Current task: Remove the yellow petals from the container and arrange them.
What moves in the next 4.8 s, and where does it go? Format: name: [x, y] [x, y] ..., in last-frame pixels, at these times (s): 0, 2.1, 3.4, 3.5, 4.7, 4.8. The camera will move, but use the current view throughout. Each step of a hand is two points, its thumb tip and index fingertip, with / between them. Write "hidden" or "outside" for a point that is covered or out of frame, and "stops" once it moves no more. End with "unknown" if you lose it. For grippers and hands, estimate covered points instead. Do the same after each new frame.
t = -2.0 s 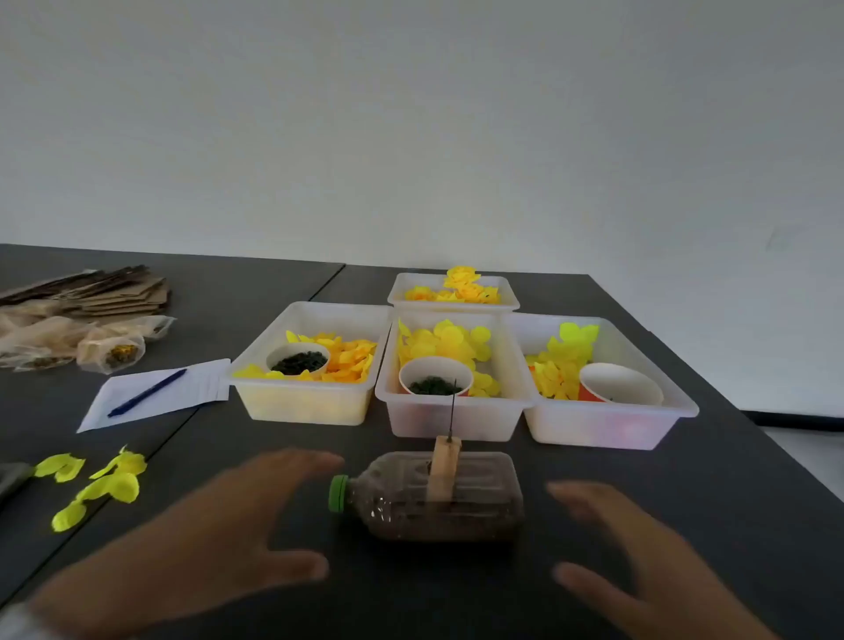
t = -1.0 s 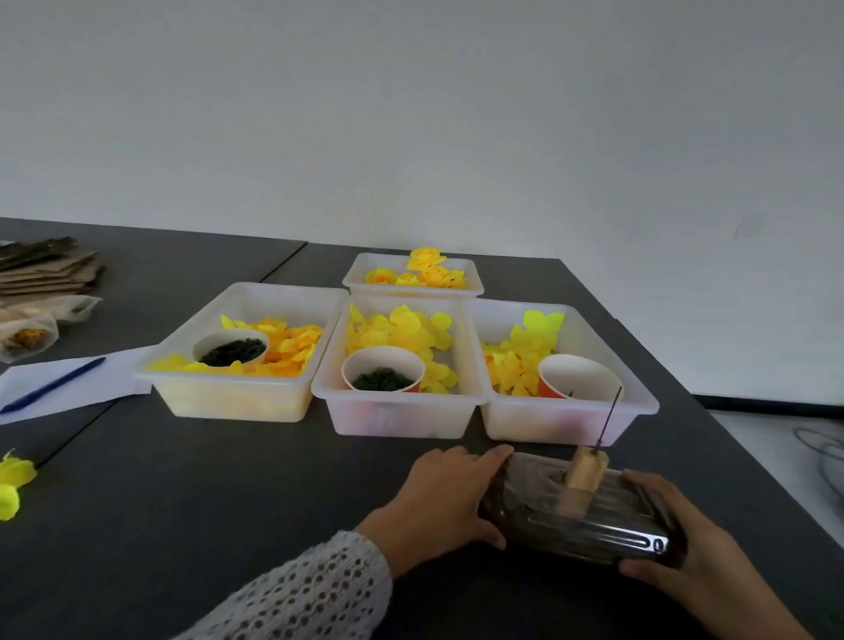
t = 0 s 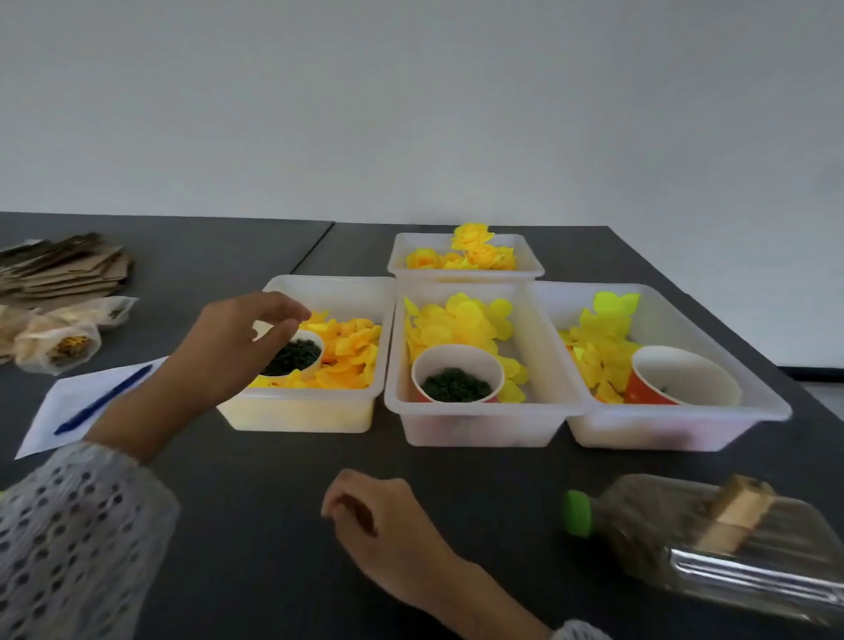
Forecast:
orange-yellow four-lobed petal piece: hidden [358, 280] [431, 483] stops
left hand: [291, 321]/[309, 318] [361, 288]/[360, 275] [431, 458]/[437, 475] [434, 460]/[438, 473] [427, 467]/[443, 476] [426, 466]/[442, 476]

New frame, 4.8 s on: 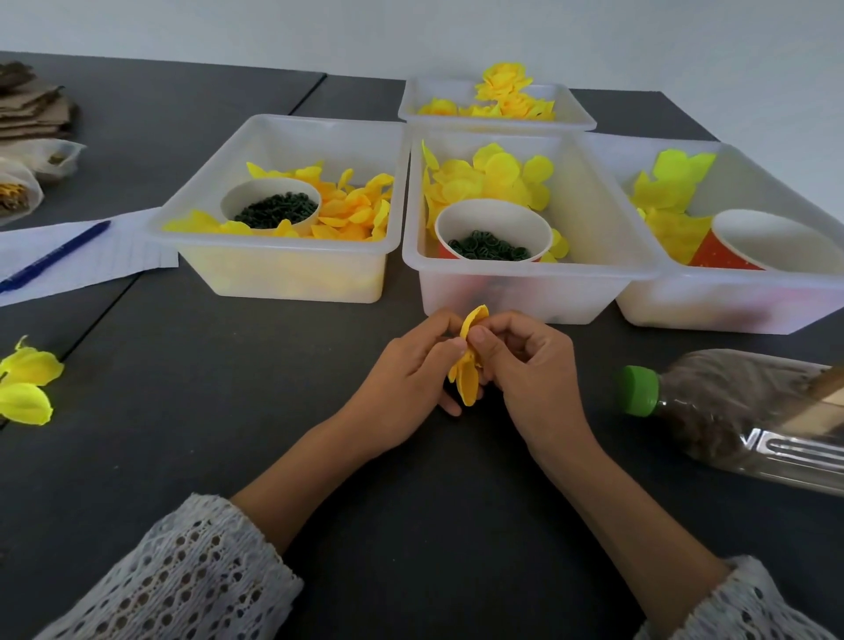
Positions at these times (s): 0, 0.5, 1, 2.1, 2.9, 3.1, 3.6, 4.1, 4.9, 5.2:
orange-yellow four-lobed petal piece: [467, 355] [465, 353] [469, 357] [470, 354] [468, 342] [462, 352] [462, 354] [450, 360] [451, 348] [453, 344]
left hand: [457, 336]/[475, 349] [458, 334]/[478, 344] [461, 335]/[478, 349] [474, 343]/[480, 349] [459, 344]/[487, 355] [466, 338]/[485, 358] [458, 340]/[480, 363] [457, 349]/[466, 372] [449, 331]/[453, 341] [450, 339]/[448, 341]
right hand: [473, 324]/[463, 334] [468, 325]/[460, 328] [473, 326]/[465, 329] [473, 330]/[465, 330] [467, 344]/[470, 354] [465, 347]/[468, 358] [463, 350]/[471, 360] [456, 358]/[458, 370] [478, 334]/[478, 352] [449, 352]/[466, 352]

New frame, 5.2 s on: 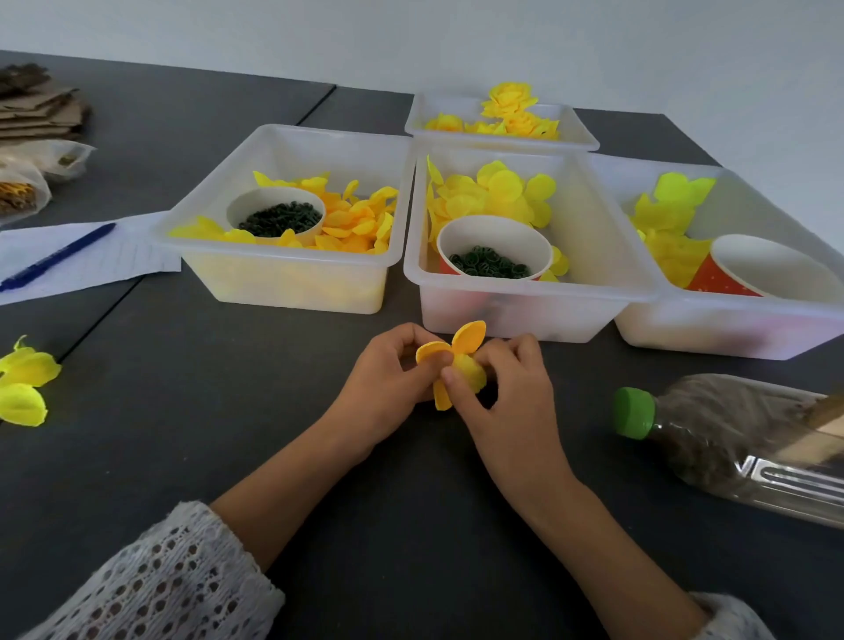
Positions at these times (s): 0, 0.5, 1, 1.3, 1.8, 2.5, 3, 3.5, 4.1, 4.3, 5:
orange-yellow four-lobed petal piece: [451, 359] [446, 364] [443, 364] [435, 365] [398, 344] [430, 363] [437, 356] [439, 365] [436, 359] [430, 356] [421, 350]
lemon-yellow petal piece: [470, 373] [475, 380] [479, 381] [462, 392] [399, 367] [422, 396] [436, 397] [446, 408] [443, 419] [436, 416] [457, 380]
left hand: [448, 354]/[446, 355] [437, 348]/[433, 350] [436, 348]/[435, 342] [439, 359]/[461, 346] [414, 338]/[429, 343] [441, 368]/[444, 355] [437, 354]/[438, 353] [444, 368]/[461, 344] [437, 363]/[447, 360] [431, 334]/[448, 352] [426, 338]/[438, 339]
right hand: [446, 367]/[464, 367] [458, 371]/[449, 382] [462, 371]/[455, 391] [448, 383]/[442, 398] [448, 386]/[450, 401] [422, 376]/[444, 359] [437, 364]/[441, 377] [440, 357]/[449, 361] [446, 369]/[442, 374] [442, 382]/[437, 394] [463, 359]/[461, 375]

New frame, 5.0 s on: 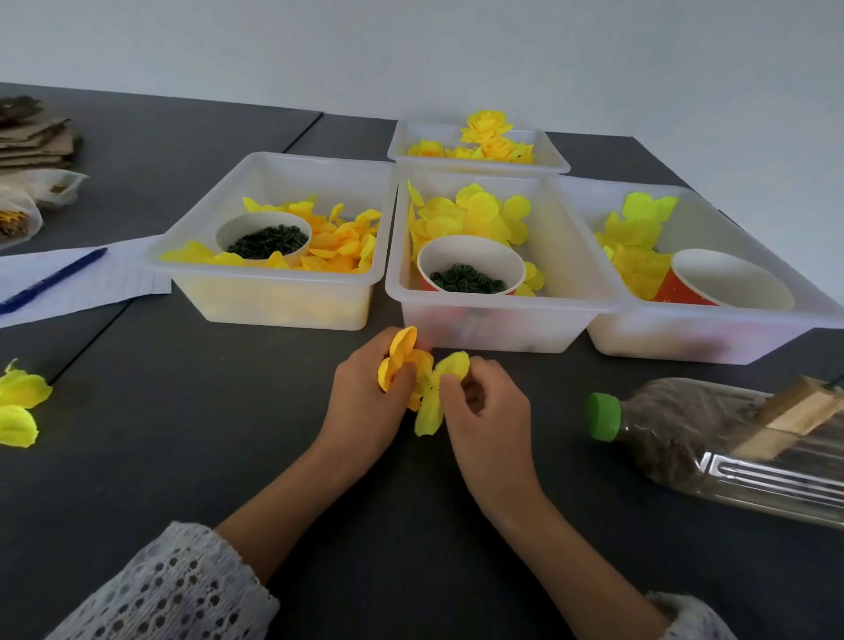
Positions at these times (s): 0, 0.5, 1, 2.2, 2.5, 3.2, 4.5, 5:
orange-yellow four-lobed petal piece: [404, 363] [421, 373] [414, 368] [411, 359] [421, 366] [427, 373] [383, 330] [416, 359]
lemon-yellow petal piece: [438, 391] [441, 411] [429, 429] [451, 379] [461, 386] [467, 396] hidden hidden
left hand: [408, 351]/[420, 352] [431, 359]/[446, 347] [426, 361]/[437, 357] [426, 362]/[418, 353] [430, 371]/[445, 356] [427, 370]/[430, 371] [400, 321]/[397, 349] [438, 349]/[435, 392]
right hand: [443, 370]/[441, 386] [439, 364]/[446, 401] [432, 378]/[435, 412] [429, 379]/[445, 399] [441, 368]/[445, 397] [453, 380]/[444, 411] [326, 146]/[355, 126] [431, 370]/[431, 389]

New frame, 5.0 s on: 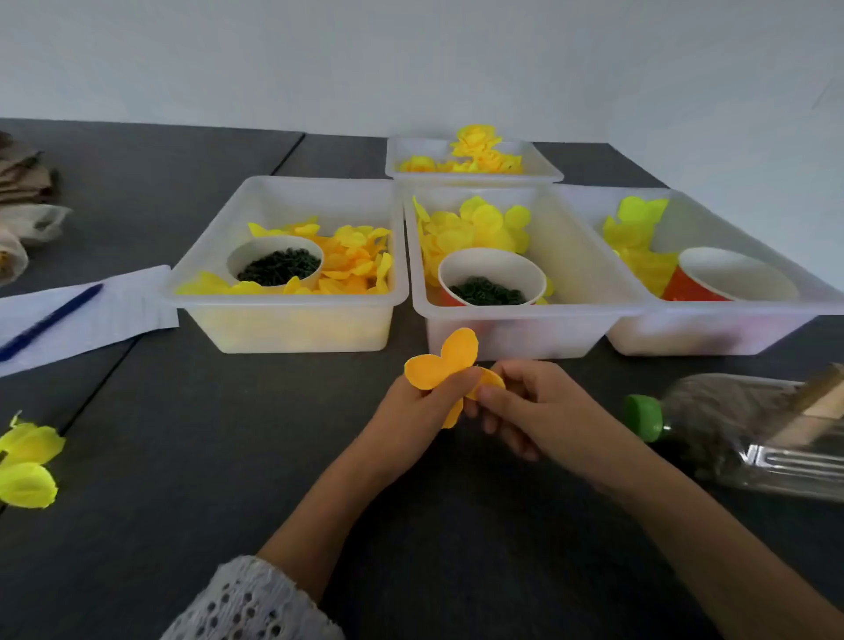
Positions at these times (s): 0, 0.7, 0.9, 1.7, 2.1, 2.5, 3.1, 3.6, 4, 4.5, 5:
orange-yellow four-lobed petal piece: [455, 376] [477, 396] [476, 399] [472, 413] [473, 415] [475, 412] [474, 413] [477, 414] [477, 408] [472, 402] [477, 414]
left hand: [479, 364]/[477, 408] [474, 383]/[450, 359] [472, 391]/[478, 369] [487, 392]/[487, 385] [490, 392]/[487, 388] [488, 405]/[483, 402] [491, 395]/[493, 390] [492, 401]/[489, 395] [488, 406]/[481, 404] [478, 398]/[470, 395] [482, 407]/[473, 407]
right hand: [472, 386]/[472, 406] [466, 405]/[476, 384] [481, 401]/[476, 385] [474, 405]/[458, 399] [471, 409]/[459, 404] [471, 410]/[464, 413] [475, 403]/[458, 395] [471, 407]/[459, 400] [470, 413]/[453, 406] [474, 412]/[462, 410] [479, 395]/[460, 384]

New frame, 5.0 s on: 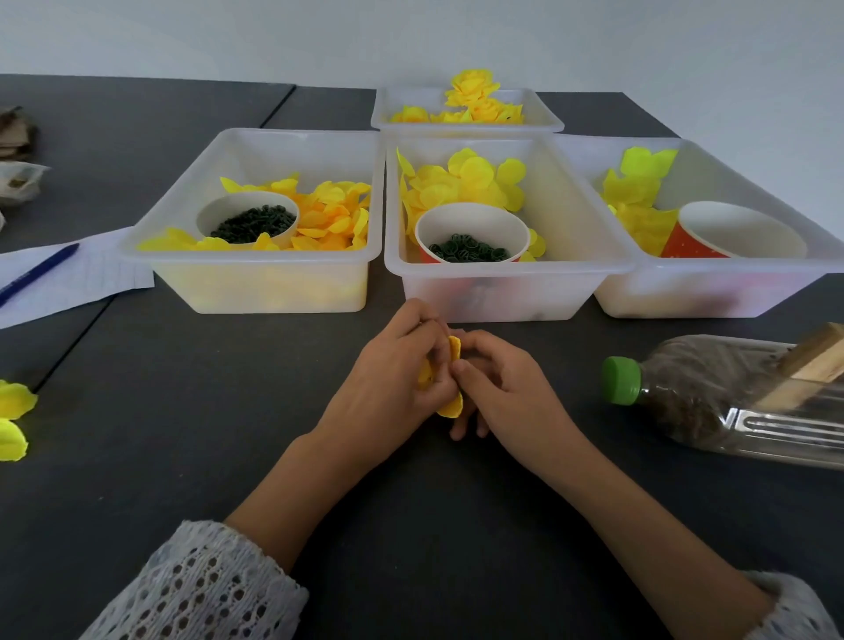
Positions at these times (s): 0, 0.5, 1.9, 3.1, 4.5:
left hand: [453, 368]/[443, 367] [451, 379]/[440, 349] [459, 368]/[453, 361] [452, 367]/[443, 362] [450, 343]/[444, 358]
right hand: [450, 356]/[431, 344] [460, 359]/[447, 369] [459, 353]/[450, 371] [454, 350]/[454, 372] [465, 346]/[463, 367]

